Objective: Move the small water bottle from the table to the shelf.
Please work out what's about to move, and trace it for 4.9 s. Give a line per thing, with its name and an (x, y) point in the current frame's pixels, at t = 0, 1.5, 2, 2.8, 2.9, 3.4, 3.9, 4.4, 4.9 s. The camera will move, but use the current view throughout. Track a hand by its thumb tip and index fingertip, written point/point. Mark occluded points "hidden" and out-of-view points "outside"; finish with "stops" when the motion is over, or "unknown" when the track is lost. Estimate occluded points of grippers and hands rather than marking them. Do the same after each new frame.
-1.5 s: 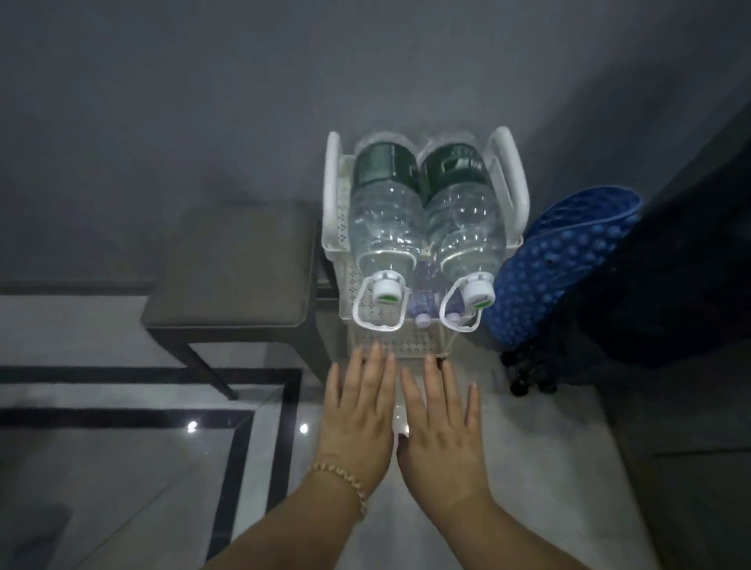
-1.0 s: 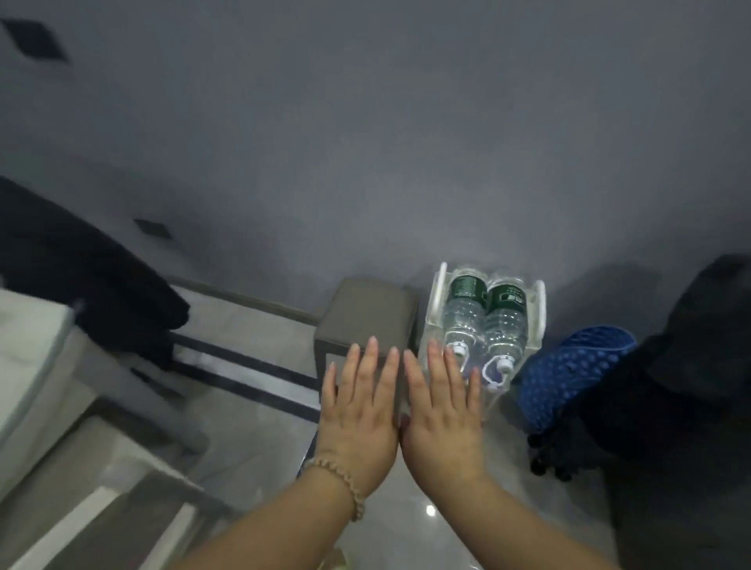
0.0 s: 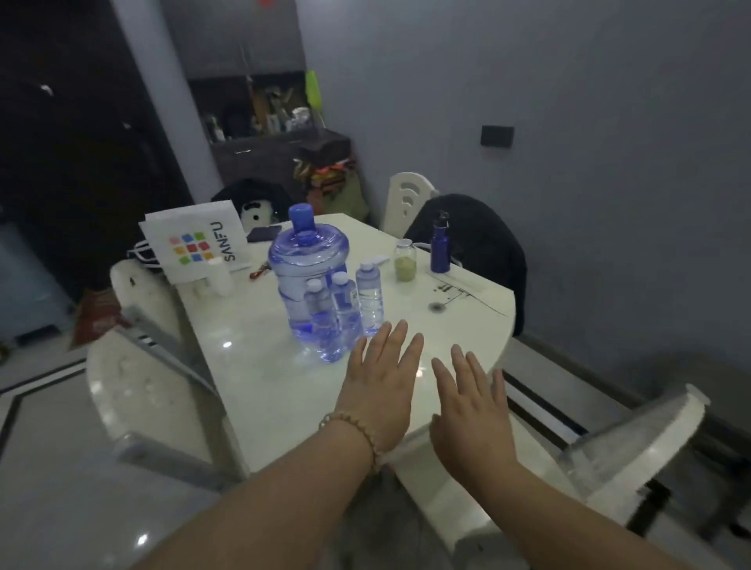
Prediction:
small clear water bottle: (324, 321) (314, 327) (306, 343) (312, 355) (318, 357) (322, 368) (430, 298) outside outside
small clear water bottle: (347, 310) (338, 322) (342, 346) (346, 361) (349, 362) (355, 389) (485, 346) outside outside
left hand: (399, 375)/(418, 320) (305, 315)/(316, 300) (284, 369)/(302, 355) (306, 392)/(315, 360) (308, 397)/(322, 365) (304, 403)/(323, 370) (415, 382)/(428, 314) outside outside
right hand: (440, 434)/(438, 371) (334, 320)/(330, 292) (330, 377)/(326, 352) (310, 393)/(325, 359) (312, 398)/(328, 366) (317, 430)/(330, 395) (415, 408)/(441, 366) outside outside

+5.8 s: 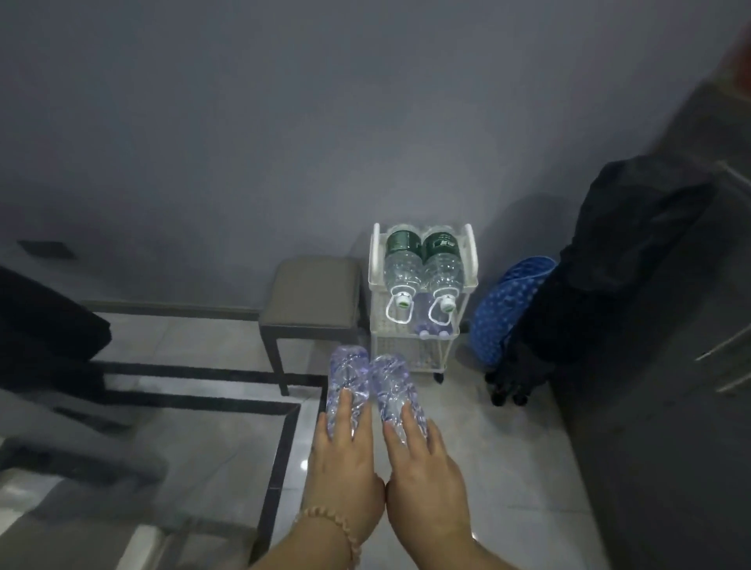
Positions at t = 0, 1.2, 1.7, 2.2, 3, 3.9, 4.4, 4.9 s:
small clear water bottle: (350, 385) (387, 326) (386, 320) (384, 320) (385, 317) (385, 317) hidden hidden
small clear water bottle: (398, 395) (407, 322) (403, 319) (401, 324) (401, 317) hidden hidden hidden
left hand: (382, 455)/(364, 384) (401, 351)/(399, 331) (394, 364)/(400, 325) (399, 344)/(402, 325) (390, 333)/(394, 314) (322, 340)/(331, 304) (204, 428)/(180, 302) unknown
right hand: (392, 526)/(391, 443) (404, 351)/(401, 332) (399, 337)/(397, 323) (401, 345)/(402, 328) (393, 345)/(400, 319) (332, 372)/(341, 303) (221, 377)/(200, 284) unknown

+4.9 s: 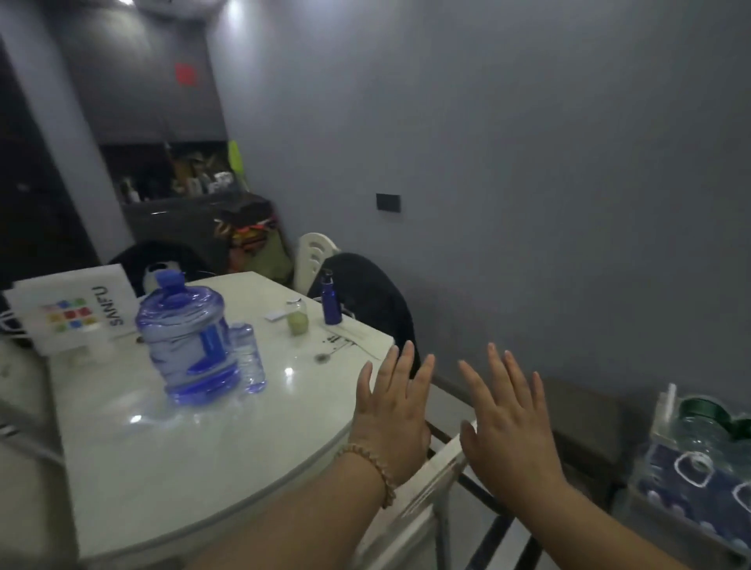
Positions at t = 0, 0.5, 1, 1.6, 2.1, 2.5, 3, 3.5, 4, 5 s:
small clear water bottle: (248, 357) (248, 357) (248, 357) (248, 357) (250, 374) (250, 444) (233, 456) (303, 416) (526, 511) (723, 459)
left hand: (430, 400)/(430, 342) (66, 501)/(72, 420) (116, 428)/(126, 377) (190, 374)/(202, 340) (223, 377)/(224, 338) (214, 450)/(237, 423) (209, 451)/(231, 423) (257, 422)/(272, 392) (479, 556)/(518, 510) (748, 456)/outside
right hand: (463, 434)/(463, 364) (131, 499)/(141, 425) (169, 423)/(169, 378) (223, 342)/(223, 313) (230, 379)/(225, 351) (221, 465)/(237, 426) (211, 462)/(231, 424) (254, 448)/(273, 396) outside/(514, 546) outside

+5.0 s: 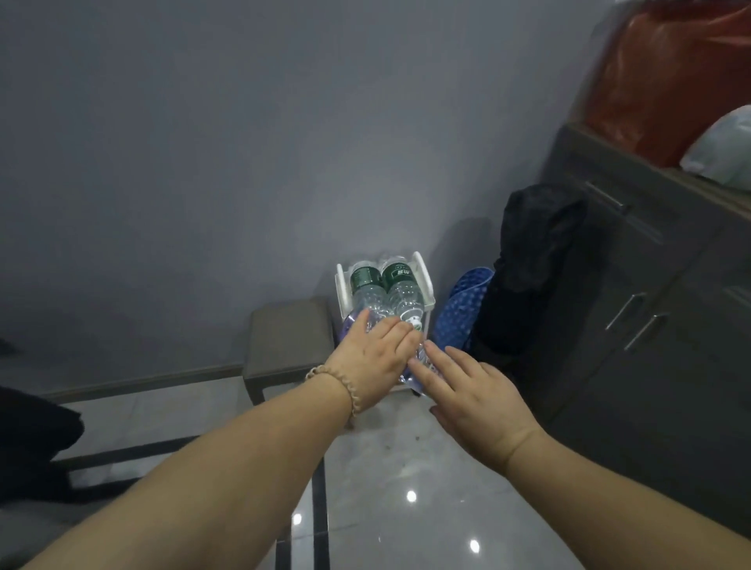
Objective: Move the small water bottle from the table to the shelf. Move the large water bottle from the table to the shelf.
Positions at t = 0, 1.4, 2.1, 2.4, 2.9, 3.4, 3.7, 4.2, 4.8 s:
small clear water bottle: (390, 348) (387, 274) stops
left hand: (404, 360)/(418, 324) (383, 282)/(377, 265) (373, 284)/(364, 267) (377, 274)/(370, 254) (380, 272)/(365, 234) (215, 360)/(173, 298) unknown
right hand: (440, 422)/(419, 357) (382, 283)/(390, 263) (373, 278)/(379, 258) (372, 270)/(377, 250) (384, 272)/(381, 232) (255, 349)/(230, 278) outside unknown

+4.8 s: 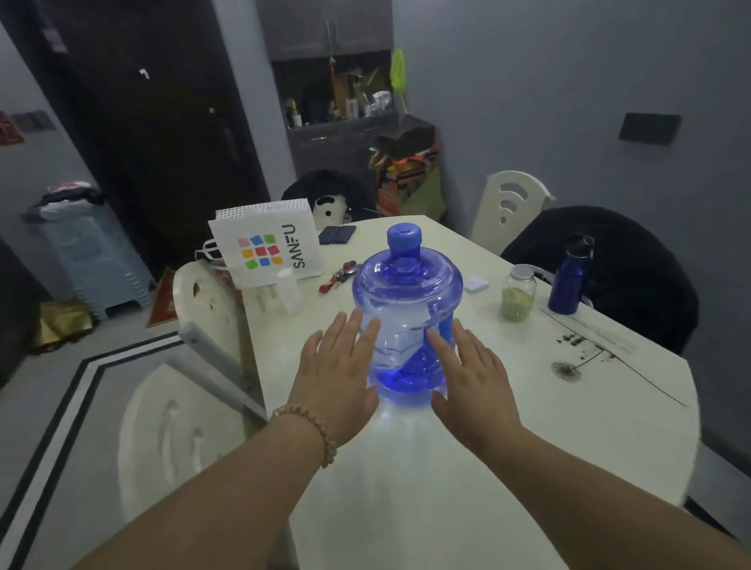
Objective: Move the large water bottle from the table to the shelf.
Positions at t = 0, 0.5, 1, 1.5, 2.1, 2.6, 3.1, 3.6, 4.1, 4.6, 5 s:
large blue water jug: (407, 317) (423, 325) (432, 334) (432, 407) (417, 463) (409, 472) (409, 473) (402, 511) outside hidden hidden
left hand: (382, 368)/(376, 305) (383, 334)/(392, 270) (381, 348)/(393, 289) (363, 453)/(381, 376) (336, 496)/(363, 409) (386, 424)/(432, 378) (411, 414)/(428, 387) (405, 436)/(419, 418) outside unknown
right hand: (435, 383)/(431, 322) (420, 339)/(406, 279) (412, 345)/(406, 291) (404, 443)/(399, 382) (388, 524)/(378, 449) (386, 506)/(367, 438) (383, 483)/(373, 438) (377, 530)/(362, 479) outside unknown

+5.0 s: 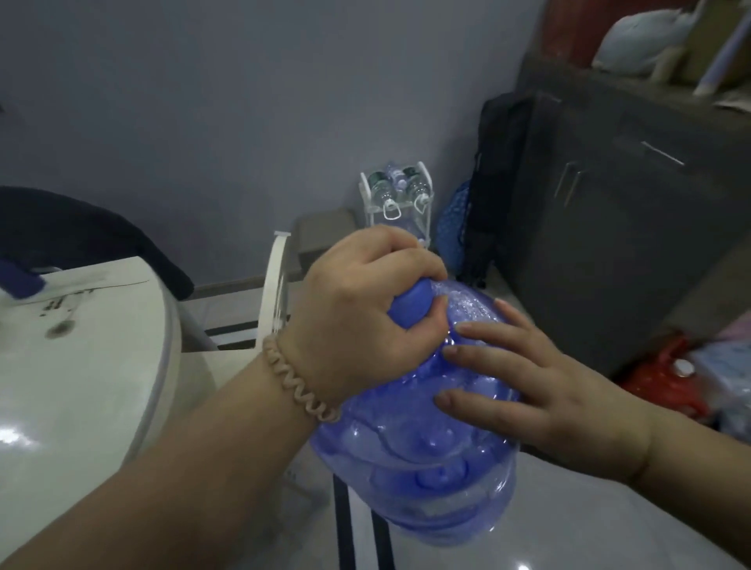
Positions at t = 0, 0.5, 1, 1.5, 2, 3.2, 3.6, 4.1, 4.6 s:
large blue water jug: (420, 411) (406, 237) (375, 150) (328, 133) (316, 129) (309, 155) (313, 159) (317, 163) (323, 167)
left hand: (435, 290)/(434, 273) (414, 180)/(414, 173) (368, 117)/(365, 114) (323, 107)/(321, 103) (305, 110)/(303, 107) (307, 142)/(306, 141) (311, 145)/(310, 146) (318, 149)/(317, 149) (327, 151)/(325, 151)
right hand: (464, 399)/(436, 375) (433, 240)/(416, 231) (389, 157)/(378, 152) (341, 136)/(331, 131) (325, 132)/(315, 128) (319, 165)/(312, 159) (323, 170)/(317, 164) (331, 171)/(323, 168) (344, 180)/(330, 170)

